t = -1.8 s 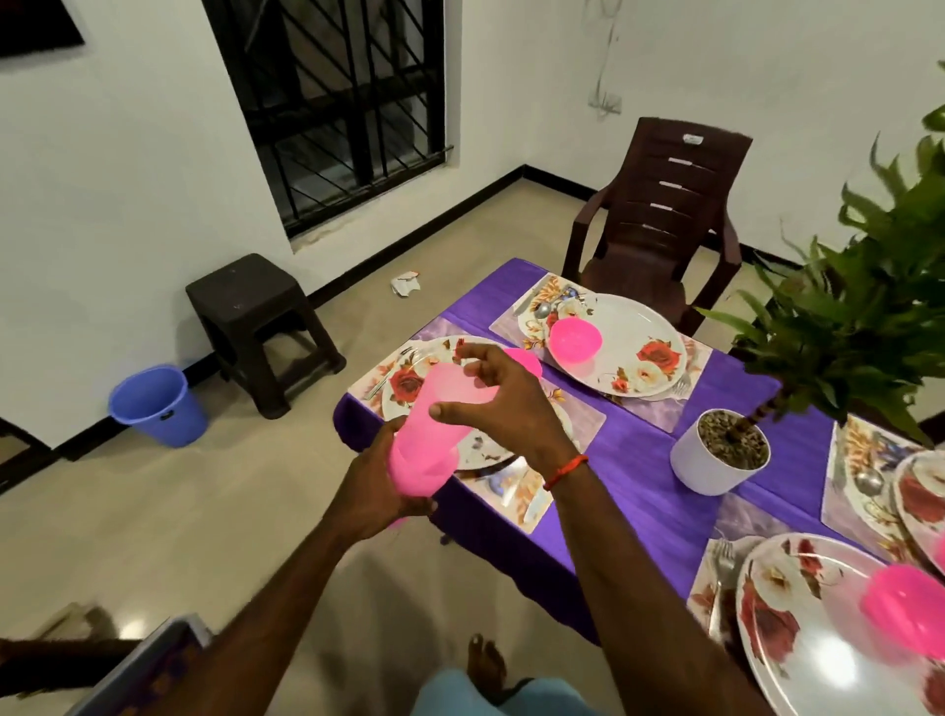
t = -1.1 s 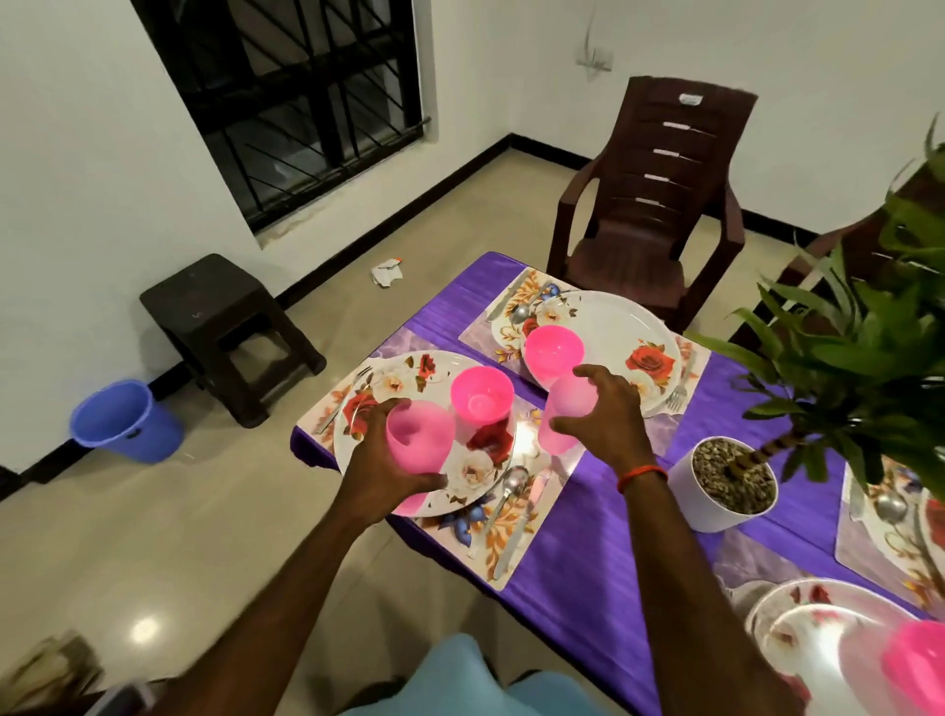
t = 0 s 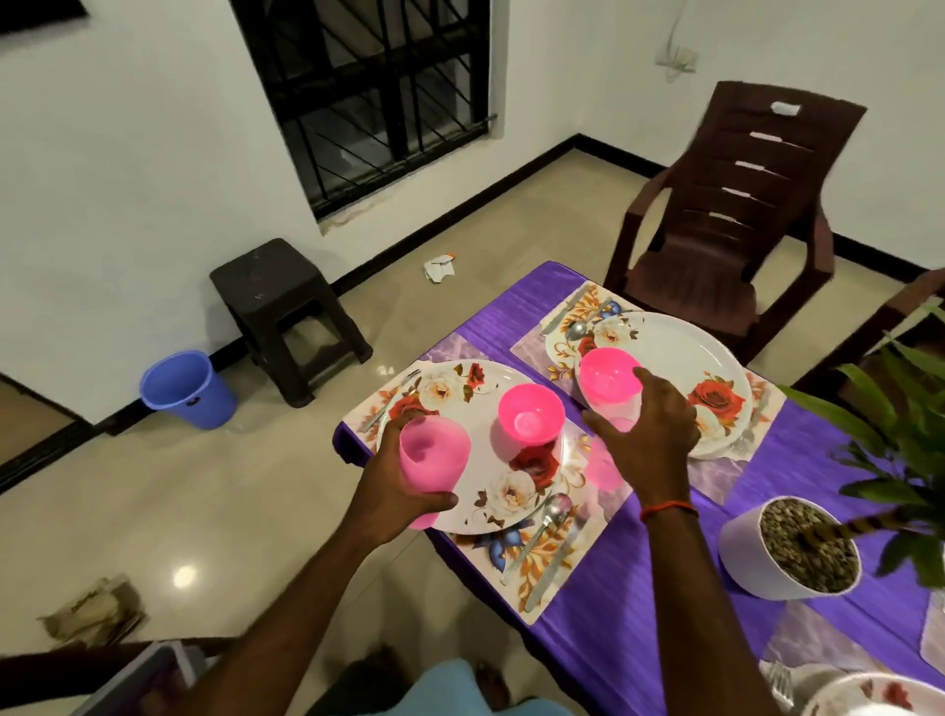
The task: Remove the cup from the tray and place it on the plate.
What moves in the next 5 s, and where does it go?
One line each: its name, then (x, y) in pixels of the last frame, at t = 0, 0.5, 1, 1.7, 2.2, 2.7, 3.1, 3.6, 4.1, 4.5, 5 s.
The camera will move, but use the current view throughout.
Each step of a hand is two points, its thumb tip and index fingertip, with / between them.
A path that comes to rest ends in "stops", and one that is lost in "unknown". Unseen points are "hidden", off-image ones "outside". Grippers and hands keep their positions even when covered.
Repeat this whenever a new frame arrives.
translucent pink plastic cup: (433, 458) (338, 425) (209, 399) (192, 325) (217, 258) (246, 194) (290, 175) (383, 110) (463, 144) (511, 164) (525, 185)
translucent pink plastic cup: hidden hidden hidden hidden hidden hidden (272, 189) (361, 153) (427, 154) (486, 148) (521, 156)
left hand: (464, 501)/(420, 415) (364, 465)/(331, 395) (228, 431)/(200, 378) (196, 354)/(183, 307) (221, 283)/(215, 243) (234, 228)/(247, 189) (272, 204)/(291, 169) (353, 173)/(375, 139) (415, 171)/(443, 143) (468, 158)/(506, 143) (497, 162)/(543, 156)
right hand: (581, 414)/(640, 374) (320, 421)/(341, 365) (158, 415)/(177, 350) (154, 327)/(175, 285) (183, 250)/(201, 217) (216, 186)/(243, 152) (261, 166)/(291, 135) (371, 99)/(416, 90) (447, 137)/(486, 121) (494, 153)/(536, 142) (508, 167)/(548, 164)

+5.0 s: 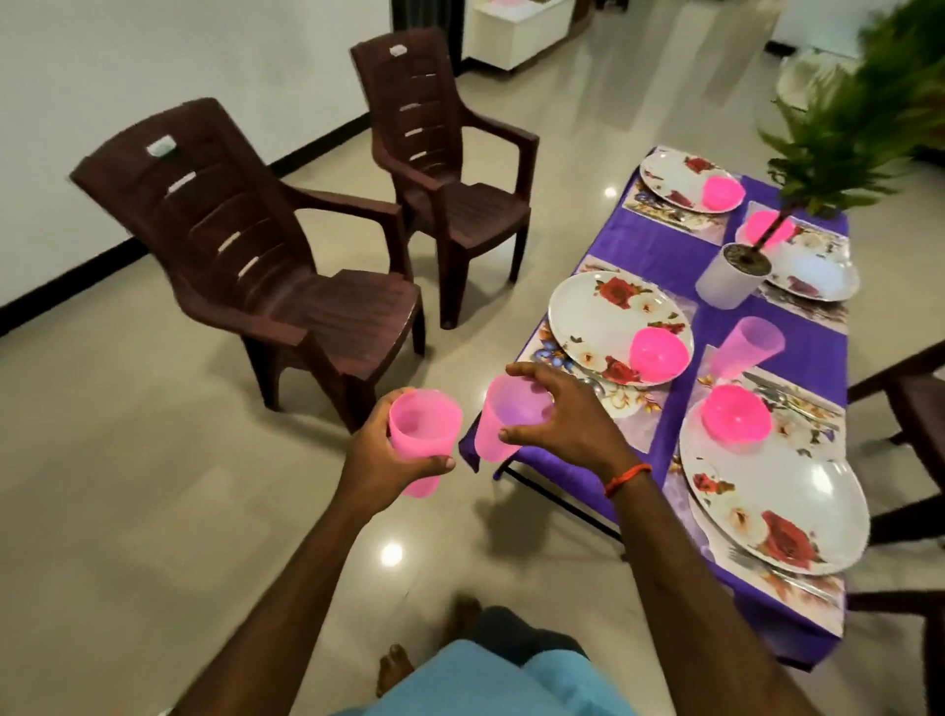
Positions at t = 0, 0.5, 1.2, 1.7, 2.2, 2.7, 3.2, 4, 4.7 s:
translucent pink plastic cup: (511, 415) (646, 374) (650, 395) (662, 406) (662, 406) (662, 406) (662, 406) hidden hidden
translucent pink plastic cup: (424, 430) (496, 347) (521, 321) (519, 290) (465, 227) (479, 217) (523, 187) (570, 135) (651, 69)
translucent pink plastic cup: hidden hidden hidden hidden hidden (454, 245) (497, 211) (544, 158) (598, 117)
left hand: (455, 468)/(416, 395) (517, 382)/(493, 318) (535, 349)/(522, 299) (530, 317)/(525, 275) (469, 263)/(479, 222) (481, 248)/(490, 212) (521, 215)/(529, 185) (566, 161)/(577, 138) (602, 121)/(612, 110)
right hand: (500, 436)/(510, 369) (626, 376)/(660, 335) (628, 394)/(671, 364) (598, 300)/(629, 293) (437, 220)/(480, 205) (460, 208)/(511, 190) (508, 177)/(550, 163) (558, 127)/(593, 116) (651, 67)/(689, 65)

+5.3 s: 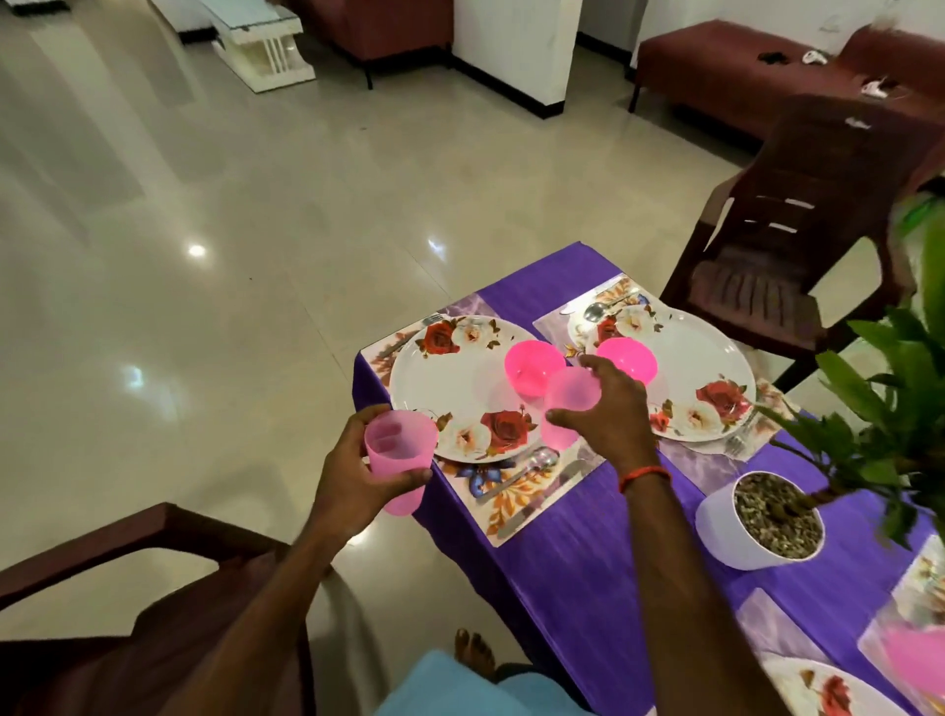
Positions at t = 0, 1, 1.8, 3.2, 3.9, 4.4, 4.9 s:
translucent pink plastic cup: (569, 404) (597, 418) stops
translucent pink plastic cup: (400, 458) (387, 383) (260, 303) (262, 172) (308, 133) (379, 101) (431, 100)
left hand: (432, 477)/(390, 407) (411, 396)/(385, 349) (288, 324)/(275, 284) (272, 204)/(273, 176) (308, 163)/(324, 144) (372, 127)/(387, 116) (421, 129)/(441, 113)
right hand: (544, 416)/(582, 359) (548, 395)/(613, 342) (237, 312)/(252, 272) (249, 163)/(278, 150) (302, 133)/(340, 114) (375, 96)/(413, 88) (428, 103)/(464, 96)

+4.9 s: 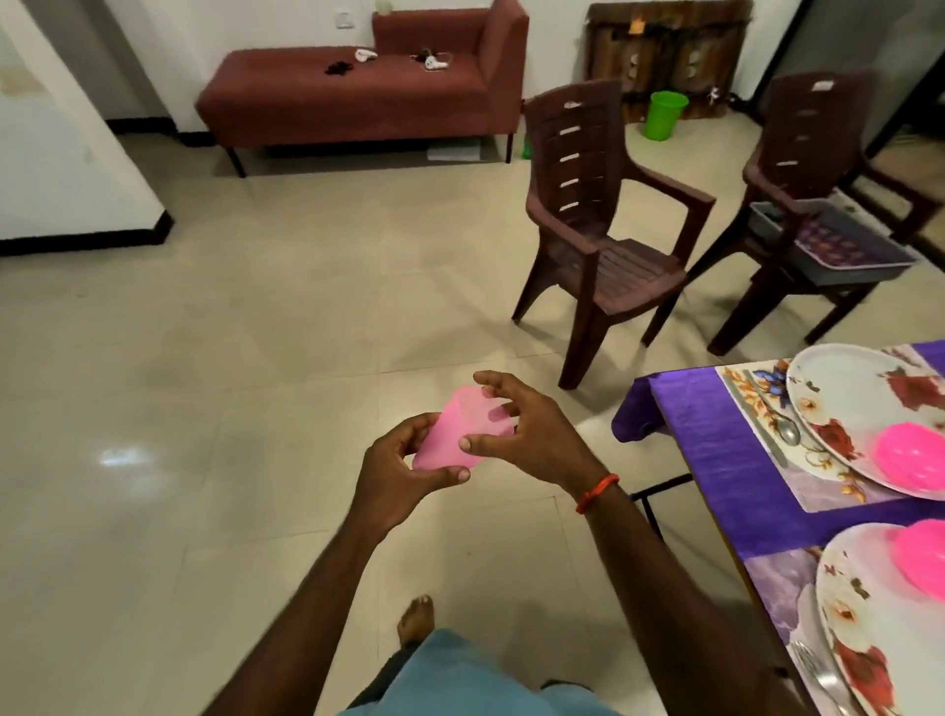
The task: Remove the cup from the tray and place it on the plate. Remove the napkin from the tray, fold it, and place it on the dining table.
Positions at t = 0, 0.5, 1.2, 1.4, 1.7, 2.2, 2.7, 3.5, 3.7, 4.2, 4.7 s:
translucent pink plastic cup: (462, 431) (515, 370) (653, 387) (695, 387) (779, 410) (859, 456) (853, 459) (862, 465) stops
left hand: (469, 479)/(441, 421) (506, 404)/(500, 350) (622, 394)/(634, 351) (669, 369)/(681, 333) (719, 354)/(730, 330) (760, 350)/(758, 337) (775, 347)/(779, 332) (755, 287)/(757, 270) (732, 267)/(737, 253) (683, 221)/(697, 209) (727, 209)/(742, 197)
right hand: (459, 440)/(477, 372) (506, 371)/(543, 323) (642, 385)/(696, 351) (684, 382)/(739, 354) (764, 398)/(828, 383) (836, 440)/(905, 432) (825, 432)/(892, 433) (763, 300)/(801, 296) (744, 275)/(785, 271) (693, 228)/(740, 225) (743, 202)/(787, 209)

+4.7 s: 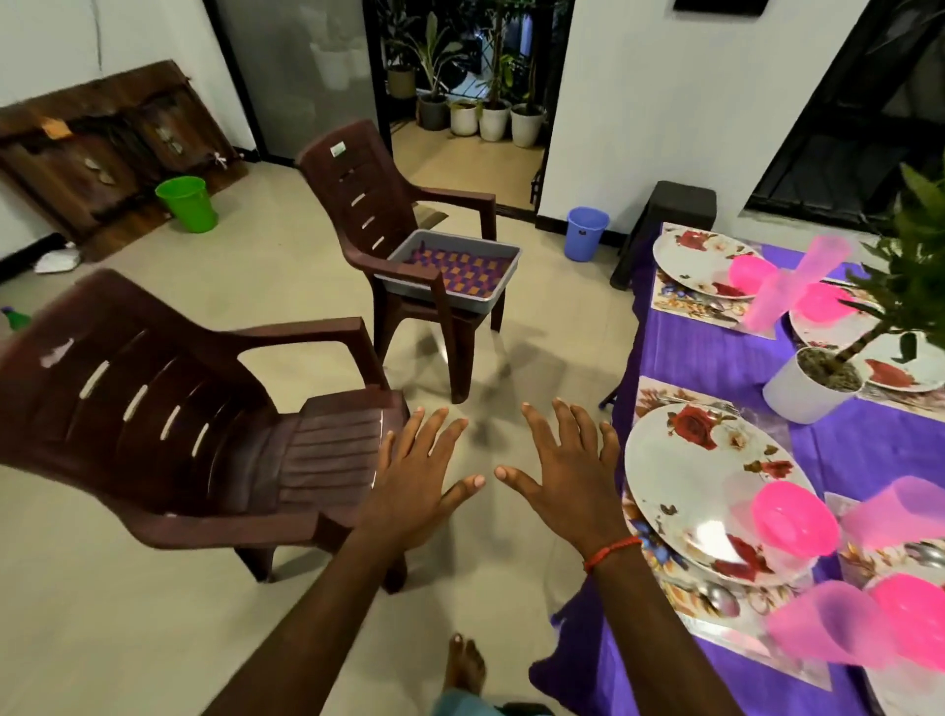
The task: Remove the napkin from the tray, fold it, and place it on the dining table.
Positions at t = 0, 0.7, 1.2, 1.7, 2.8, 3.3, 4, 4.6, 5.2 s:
purple and orange checkered napkin: (456, 273) (456, 273) (456, 273) (456, 273) (456, 273) (456, 273) (425, 265) (425, 273) (428, 265)
left hand: (482, 471)/(462, 417) (488, 339)/(475, 308) (491, 246)/(479, 235) (508, 223)/(495, 207) (485, 184)/(462, 190) (457, 224)/(437, 235) (449, 274)/(441, 277) (446, 284)/(438, 286) (444, 275)/(439, 272)
right hand: (498, 461)/(527, 409) (493, 337)/(518, 310) (502, 239)/(520, 230) (520, 203)/(537, 194) (487, 188)/(487, 183) (469, 225)/(466, 221) (453, 267)/(447, 266) (456, 270)/(453, 269) (452, 262)/(451, 261)

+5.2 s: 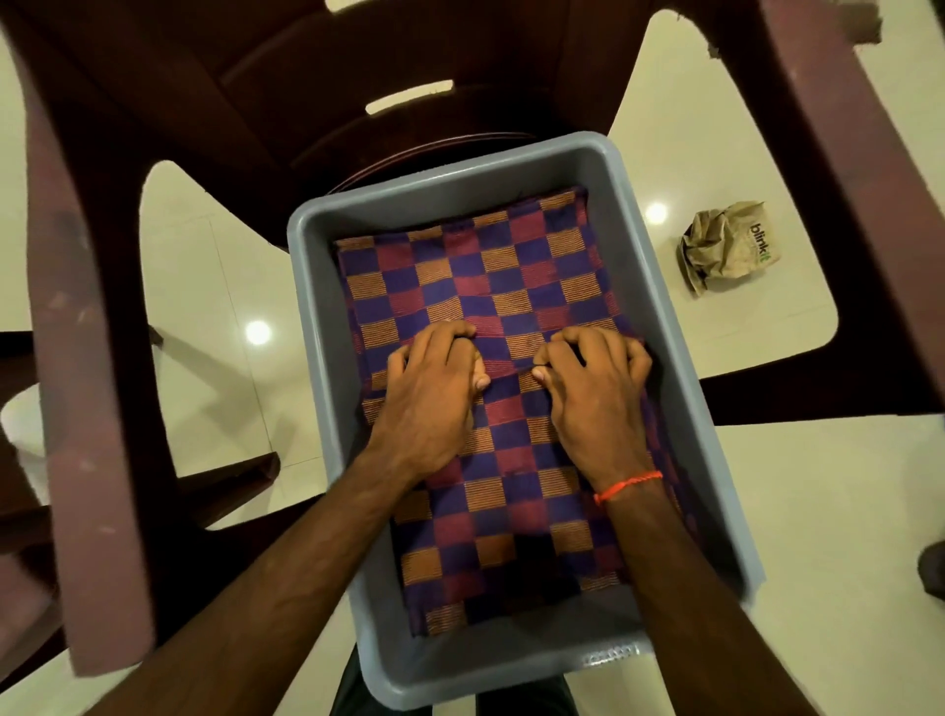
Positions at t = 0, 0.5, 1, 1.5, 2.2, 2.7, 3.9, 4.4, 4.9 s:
purple and orange checkered napkin: (475, 307) (473, 277) hidden hidden hidden hidden hidden hidden hidden
left hand: (470, 386)/(478, 356) (538, 335)/(509, 332) unknown
right hand: (543, 366)/(547, 356) (579, 306)/(598, 263) (921, 297)/(833, 314) unknown

